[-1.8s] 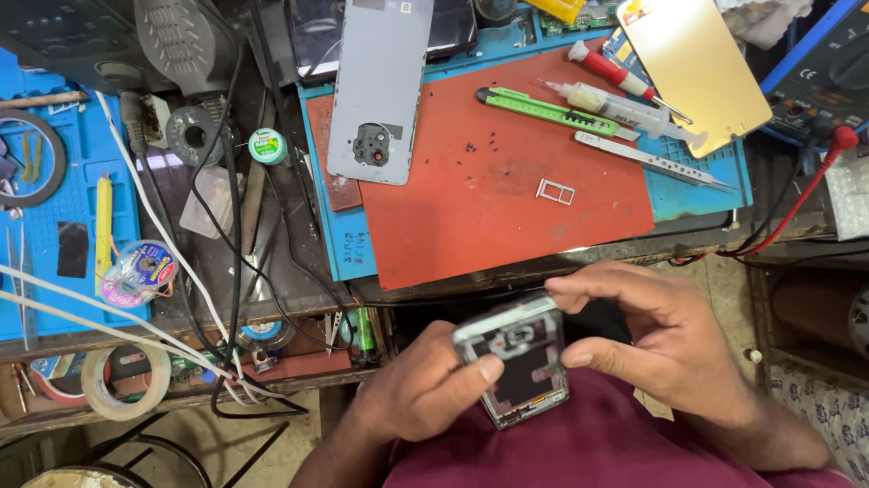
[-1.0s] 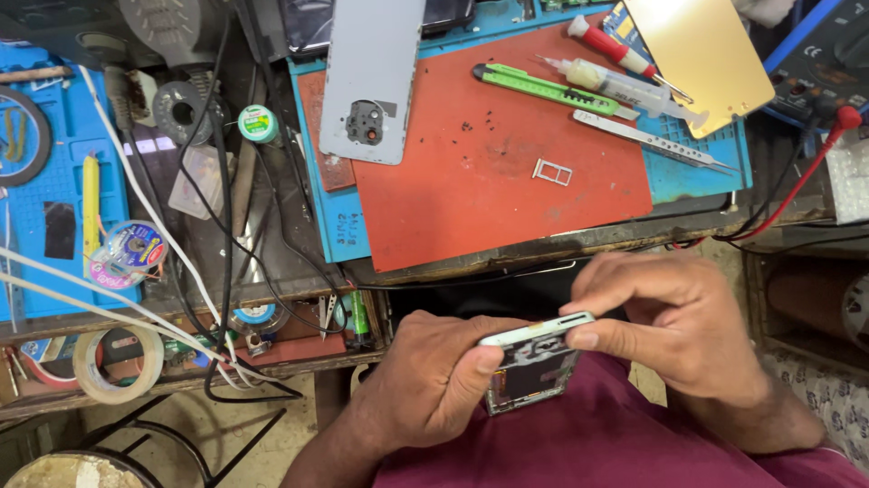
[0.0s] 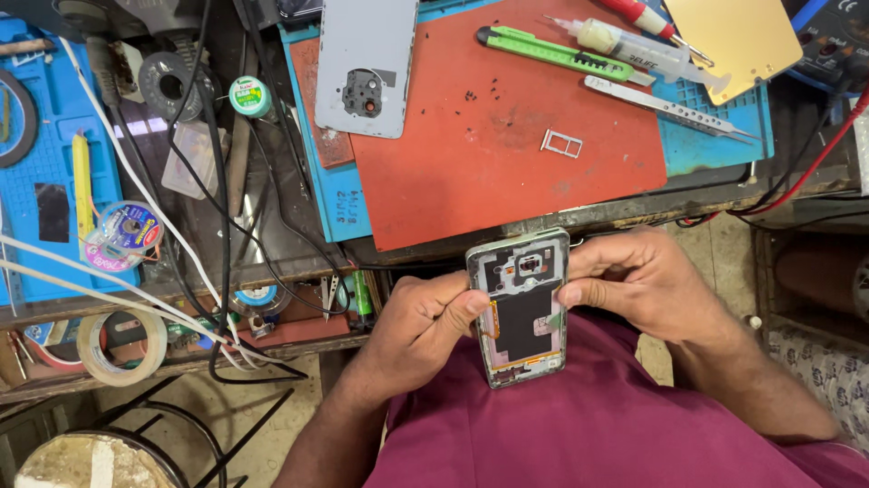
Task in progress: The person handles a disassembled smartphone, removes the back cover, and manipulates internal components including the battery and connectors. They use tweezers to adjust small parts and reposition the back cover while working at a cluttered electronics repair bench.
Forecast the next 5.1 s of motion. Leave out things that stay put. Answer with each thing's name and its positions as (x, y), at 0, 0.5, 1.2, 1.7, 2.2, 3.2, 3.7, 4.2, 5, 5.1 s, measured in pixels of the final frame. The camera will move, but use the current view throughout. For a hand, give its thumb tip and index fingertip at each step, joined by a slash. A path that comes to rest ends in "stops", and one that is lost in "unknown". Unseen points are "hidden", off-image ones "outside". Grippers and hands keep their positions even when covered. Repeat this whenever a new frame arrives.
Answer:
opened smartphone with exposed battery: (521, 309) (503, 298) (506, 292) (491, 269) (500, 222) (485, 183) (483, 183) (476, 185) (464, 240) (468, 249)
long metal tweezers: (668, 108) (668, 108) (668, 108) (668, 108) outside (658, 211) (624, 256) (604, 267) (726, 289) (716, 280)
left hand: (481, 292)/(495, 311) (463, 275)/(484, 173) (486, 253)/(478, 189) (509, 292)/(501, 242) (521, 230)/(508, 186) (519, 204)/(478, 135) (521, 204)/(482, 136) (515, 204)/(478, 138) (476, 244)/(431, 212) (482, 253)/(436, 219)
right hand: (568, 296)/(554, 280) (564, 312)/(508, 298) (601, 296)/(615, 267) (716, 129)/(729, 100) (758, 148)/(793, 104) (564, 182)/(584, 158) (549, 192)/(571, 171) (540, 197)/(556, 174) (621, 275)/(649, 246) (603, 281)/(624, 250)

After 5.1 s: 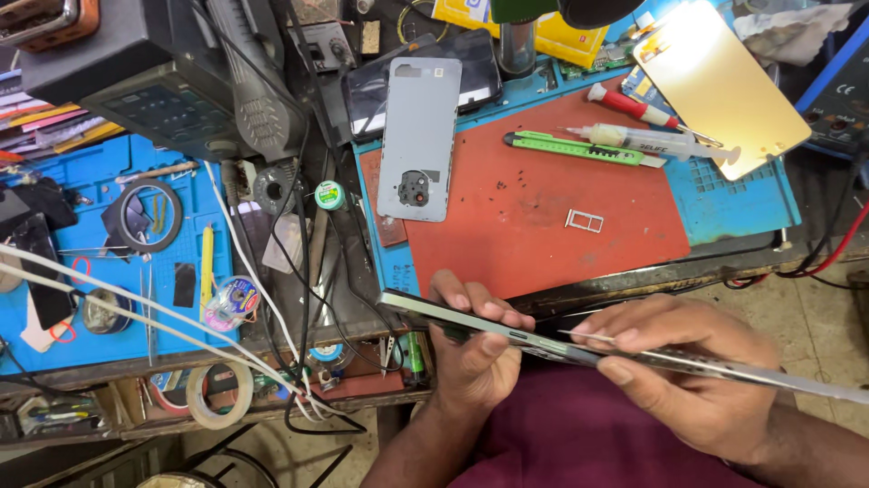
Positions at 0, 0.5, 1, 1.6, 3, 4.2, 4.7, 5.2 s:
opened smartphone with exposed battery: (492, 331) (489, 351) (484, 348) (484, 349) (485, 360) (479, 341) (498, 381) (537, 401)
long metal tweezers: (720, 367) (693, 395) (679, 392) (673, 394) (642, 416) (619, 448) (671, 442) (688, 461)
left hand: (502, 335)/(464, 303) (496, 365)/(469, 325) (489, 366)/(464, 323) (494, 364)/(457, 312) (504, 382)/(470, 344) (520, 362)/(487, 327) (575, 403)/(534, 356) (608, 419)/(561, 376)
right hand: (614, 363)/(626, 337) (571, 390)/(578, 368) (562, 389)/(564, 363) (556, 385)/(560, 362) (535, 396)/(545, 376) (569, 402)/(570, 403) (567, 402)/(585, 384) (597, 430)/(619, 403)

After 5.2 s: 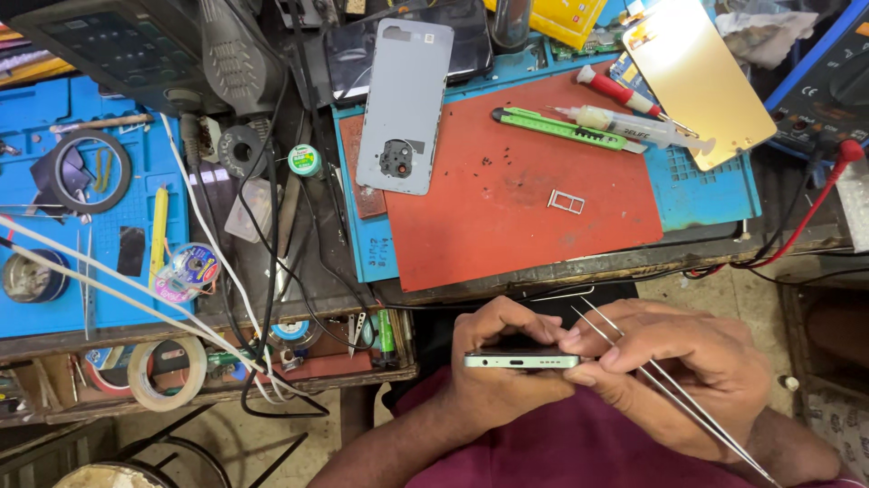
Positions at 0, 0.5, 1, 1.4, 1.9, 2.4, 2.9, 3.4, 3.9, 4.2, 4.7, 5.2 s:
opened smartphone with exposed battery: (520, 357) (548, 336) (541, 312) (459, 274) (433, 208) (432, 190) (424, 206) (491, 275) (560, 355) (556, 355) (597, 357) (579, 358)
long metal tweezers: (672, 390) (667, 376) (614, 333) (726, 166) (671, 141) (635, 126) stops
left hand: (583, 376)/(541, 336) (590, 373)/(561, 332) (583, 359)/(566, 309) (523, 300)/(501, 261) (322, 197)/(434, 160) (328, 186)/(435, 153) (325, 198)/(429, 160) (421, 234)/(500, 211) (501, 287)/(554, 265) (504, 286)/(551, 281) (583, 324)/(578, 339) (556, 331)/(559, 348)
right hand: (581, 377)/(605, 348) (562, 353)/(578, 328) (516, 319)/(523, 293) (629, 176)/(628, 194) (650, 131)/(689, 132) (478, 374)/(450, 361) (530, 347)/(514, 342) (595, 345)/(584, 328) (585, 277)/(567, 268) (578, 279)/(560, 265) (598, 305)/(585, 304) (577, 292)/(568, 297)

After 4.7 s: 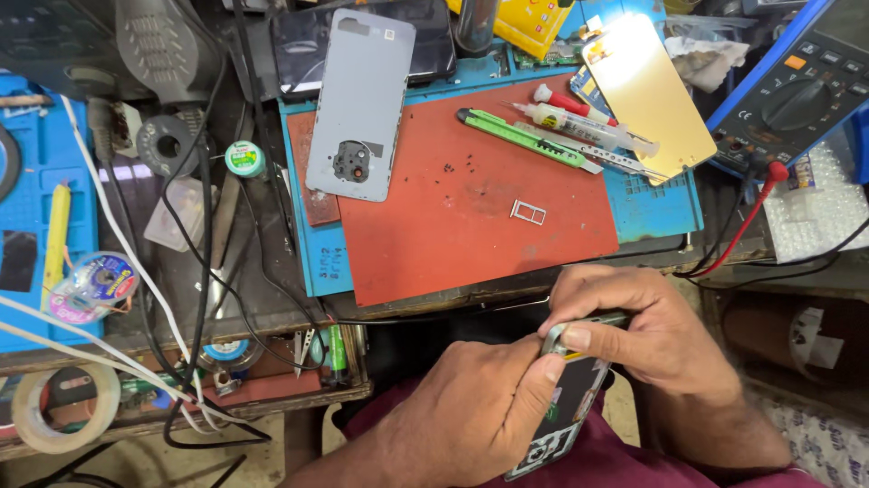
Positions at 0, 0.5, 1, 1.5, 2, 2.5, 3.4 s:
opened smartphone with exposed battery: (568, 393) (547, 392) (535, 395) (533, 391) (489, 331) (492, 296) (480, 263)
red and white precision screwdriver: (574, 107) (574, 107) (574, 107) (574, 107) (574, 107) (580, 84) (531, 147)
left hand: (556, 362)/(548, 375) (527, 368)/(528, 383) (507, 393)/(507, 407) (503, 424)/(517, 395) (460, 321)/(475, 275) (462, 265)/(479, 239) (460, 234)/(451, 185)
right hand: (566, 337)/(552, 334) (543, 321)/(533, 325) (524, 322)/(518, 330) (518, 317)/(512, 328) (586, 111)/(589, 94) (584, 103)/(597, 74) (493, 178)/(561, 94)

